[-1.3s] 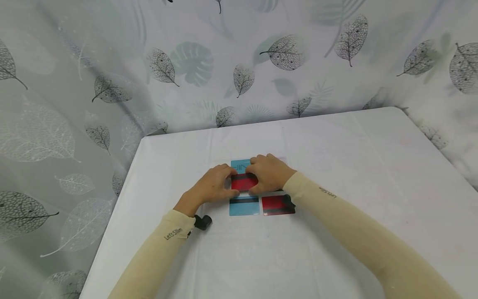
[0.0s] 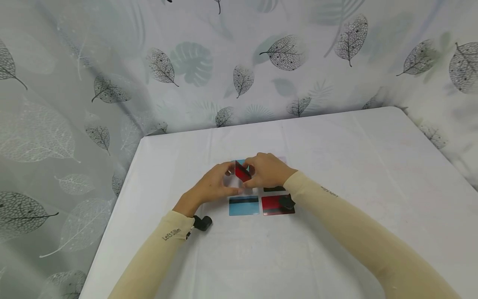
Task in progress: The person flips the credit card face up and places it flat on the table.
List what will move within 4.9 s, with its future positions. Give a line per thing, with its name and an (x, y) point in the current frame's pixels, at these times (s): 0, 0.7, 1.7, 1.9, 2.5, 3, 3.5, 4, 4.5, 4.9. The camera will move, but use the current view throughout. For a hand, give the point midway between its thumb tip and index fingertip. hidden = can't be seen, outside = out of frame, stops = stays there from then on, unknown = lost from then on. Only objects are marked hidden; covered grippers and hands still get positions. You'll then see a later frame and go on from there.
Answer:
red VIP card: (243, 173) (246, 173) (245, 174) (246, 176) (246, 180) (245, 182) (245, 183) (245, 184) (245, 184) (254, 185)
right hand: (245, 178) (244, 179) (249, 173) (252, 175) (256, 179) stops

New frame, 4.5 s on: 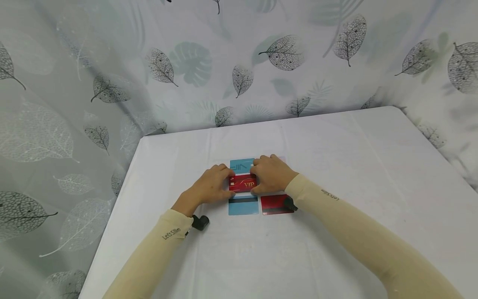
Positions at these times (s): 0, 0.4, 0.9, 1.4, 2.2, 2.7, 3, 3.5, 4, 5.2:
red VIP card: (243, 184) (256, 184) stops
left hand: (237, 185) (238, 184) (248, 183) (262, 181) (269, 184) stops
right hand: (255, 184) (257, 182) (265, 181) (276, 180) (285, 183) (285, 184) (285, 183) (284, 183) (282, 182) (279, 183)

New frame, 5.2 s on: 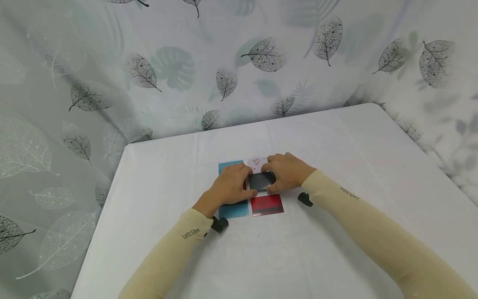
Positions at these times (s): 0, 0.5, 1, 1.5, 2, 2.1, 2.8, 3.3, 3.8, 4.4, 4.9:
right hand: (267, 183) (264, 182) (262, 181) (260, 177) (260, 175) (260, 174) (265, 174) (270, 178) (271, 180) stops

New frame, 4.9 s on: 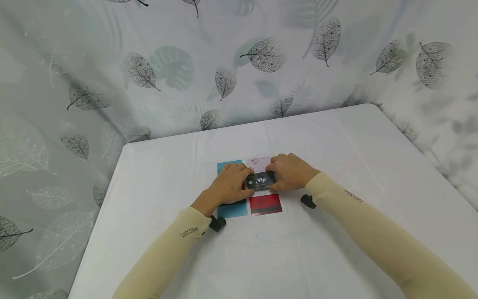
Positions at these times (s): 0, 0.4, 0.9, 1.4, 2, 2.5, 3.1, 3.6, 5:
left hand: (256, 182) (256, 182) (248, 183) (234, 196) (229, 207) stops
right hand: (271, 181) (269, 180) (267, 181) (253, 193) (243, 205) (243, 206) (238, 206) stops

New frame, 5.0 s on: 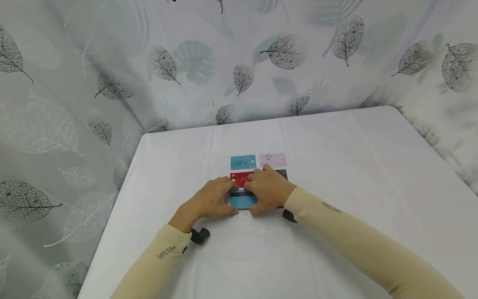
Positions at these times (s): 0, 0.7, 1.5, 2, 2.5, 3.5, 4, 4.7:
light blue VIP card: (243, 199) (243, 195) (245, 190) (244, 186) (246, 188) (246, 194) stops
left hand: (240, 202) (242, 196) (246, 193) (248, 195) (245, 195) (240, 197) (239, 198) (237, 201)
right hand: (249, 200) (248, 198) (247, 193) (245, 191) (247, 190) (254, 194) (254, 196) (253, 198)

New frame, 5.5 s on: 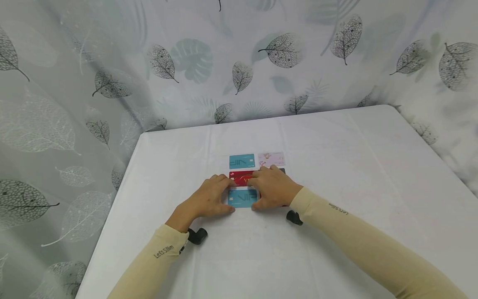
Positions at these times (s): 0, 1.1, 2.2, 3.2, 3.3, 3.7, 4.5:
light blue VIP card: (243, 198) (262, 196) stops
left hand: (237, 198) (249, 198) (268, 200) stops
right hand: (252, 197) (268, 199) (284, 199) (281, 199) stops

